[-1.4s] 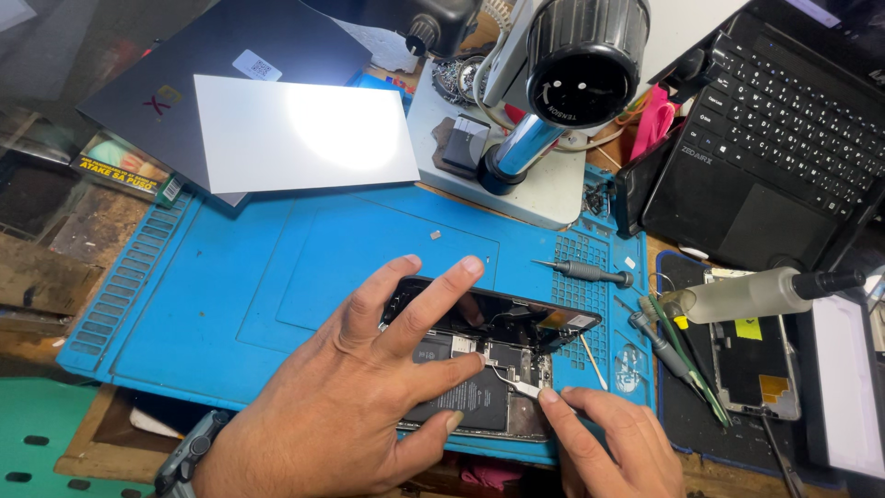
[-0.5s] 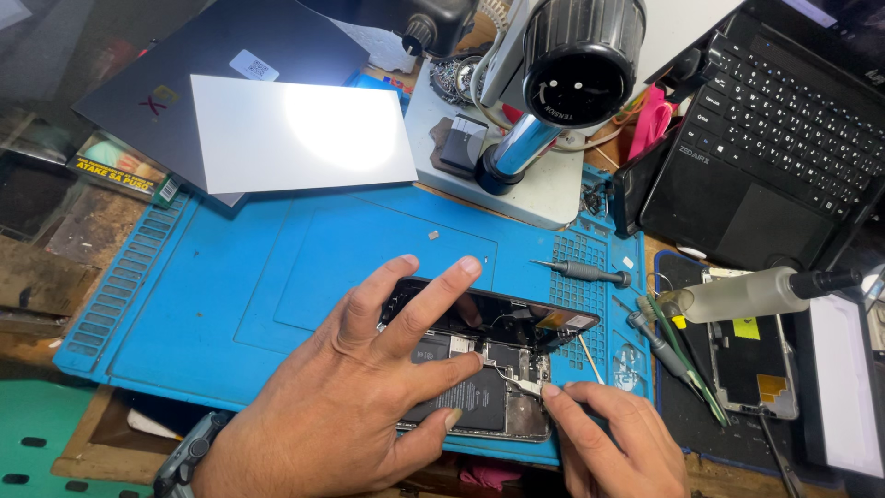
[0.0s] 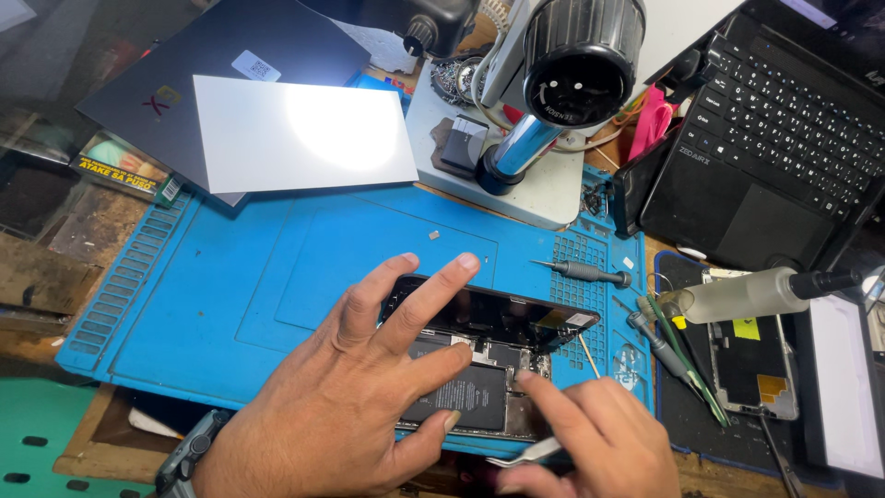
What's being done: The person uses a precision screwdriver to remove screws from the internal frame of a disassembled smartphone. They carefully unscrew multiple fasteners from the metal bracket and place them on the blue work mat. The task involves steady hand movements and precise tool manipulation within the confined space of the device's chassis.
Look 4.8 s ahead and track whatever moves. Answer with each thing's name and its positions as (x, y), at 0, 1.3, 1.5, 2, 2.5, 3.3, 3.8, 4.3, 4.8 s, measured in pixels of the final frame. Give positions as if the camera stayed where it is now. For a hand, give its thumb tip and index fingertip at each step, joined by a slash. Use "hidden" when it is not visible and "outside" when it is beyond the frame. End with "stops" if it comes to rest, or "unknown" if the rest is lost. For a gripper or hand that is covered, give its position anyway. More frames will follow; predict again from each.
curved metal tweezers: (539, 450) (510, 429) (510, 427) (512, 426) (553, 418) (654, 401) (701, 452) stops
gray precision screwdriver: (665, 353) (665, 353) (665, 353) (665, 353) (665, 353) (664, 329) (646, 256) (542, 224) (535, 222)
left hand: (447, 421)/(455, 365) (448, 419)/(468, 362) (444, 419)/(459, 364) (450, 417)/(465, 362) (445, 419)/(470, 362) (479, 477)/(471, 386) (471, 463)/(454, 389) (468, 453)/(434, 394) (474, 457)/(414, 421)
right hand: (500, 474)/(532, 376) (466, 473)/(497, 361) (468, 474)/(497, 358) (471, 466)/(498, 358) (521, 445)/(554, 358) (659, 347)/(669, 323) (642, 271)/(676, 226) (535, 247)/(558, 190) (531, 246)/(548, 192)

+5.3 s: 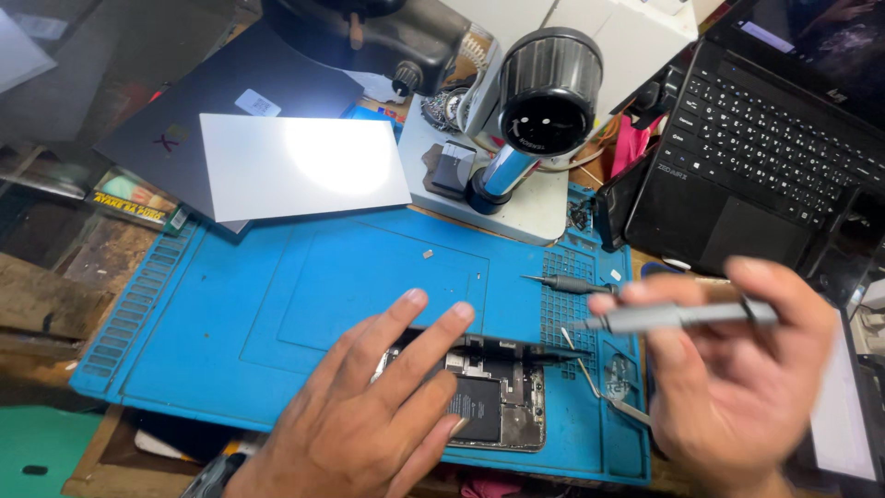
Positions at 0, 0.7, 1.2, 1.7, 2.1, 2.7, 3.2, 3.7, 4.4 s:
gray precision screwdriver: (664, 318) (549, 400) (543, 401) (545, 405) (542, 405) (541, 405) (541, 406) (544, 405) (579, 379)
right hand: (658, 329)/(731, 278) (546, 410)/(604, 361) (542, 411)/(598, 360) (545, 417)/(604, 367) (542, 418)/(600, 369) (541, 414)/(599, 369) (540, 414)/(599, 369) (542, 417)/(601, 370) (577, 384)/(645, 330)

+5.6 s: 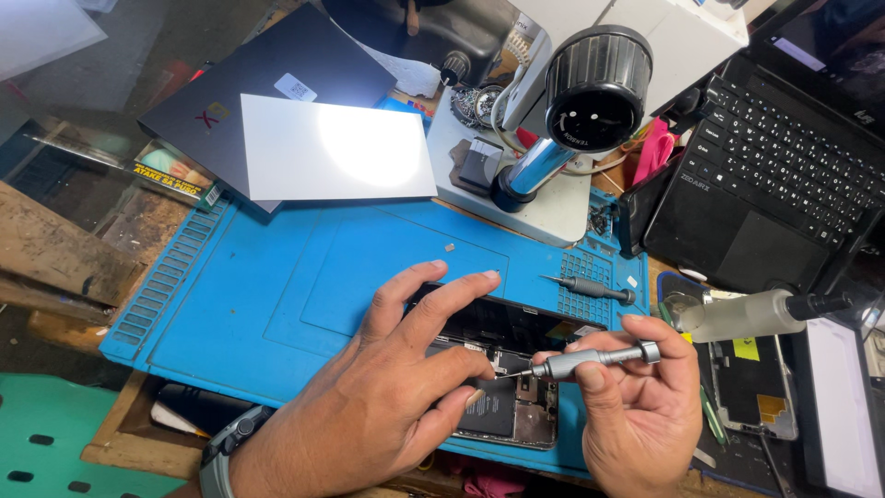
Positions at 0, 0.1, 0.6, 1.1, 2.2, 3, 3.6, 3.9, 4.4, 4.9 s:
gray precision screwdriver: (584, 361) (585, 362) (583, 359) (593, 362) (593, 379) (595, 381) (571, 370) (572, 368) (570, 368) (597, 371)
left hand: (471, 405)/(474, 380) (471, 405)/(472, 380) (469, 406)/(478, 382) (470, 406)/(479, 375) (505, 426)/(490, 370) (499, 422)/(486, 373) (484, 411)/(482, 373) stops
right hand: (590, 366)/(629, 321) (590, 366)/(631, 321) (587, 366)/(629, 320) (593, 368)/(642, 320) (585, 391)/(653, 347) (588, 391)/(654, 341) (579, 373)/(621, 317) (576, 371)/(621, 318) (572, 371)/(622, 319) (601, 376)/(658, 328)

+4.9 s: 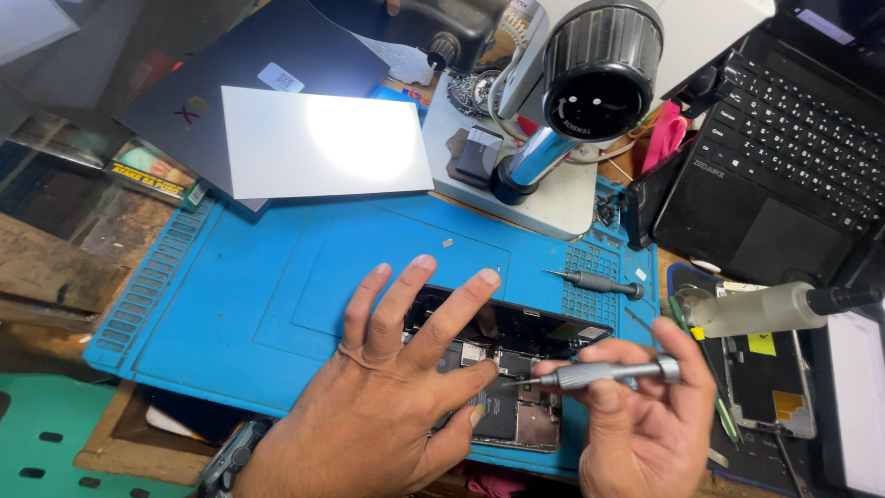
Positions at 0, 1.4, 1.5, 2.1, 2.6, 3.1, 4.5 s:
gray precision screwdriver: (597, 373) (576, 386) (577, 387) (575, 385) (574, 384) (569, 381) (566, 371)
right hand: (602, 379)/(660, 329) (572, 397)/(629, 357) (571, 397)/(627, 357) (568, 395)/(623, 356) (566, 395)/(621, 356) (542, 396)/(604, 355) (563, 391)/(607, 336)

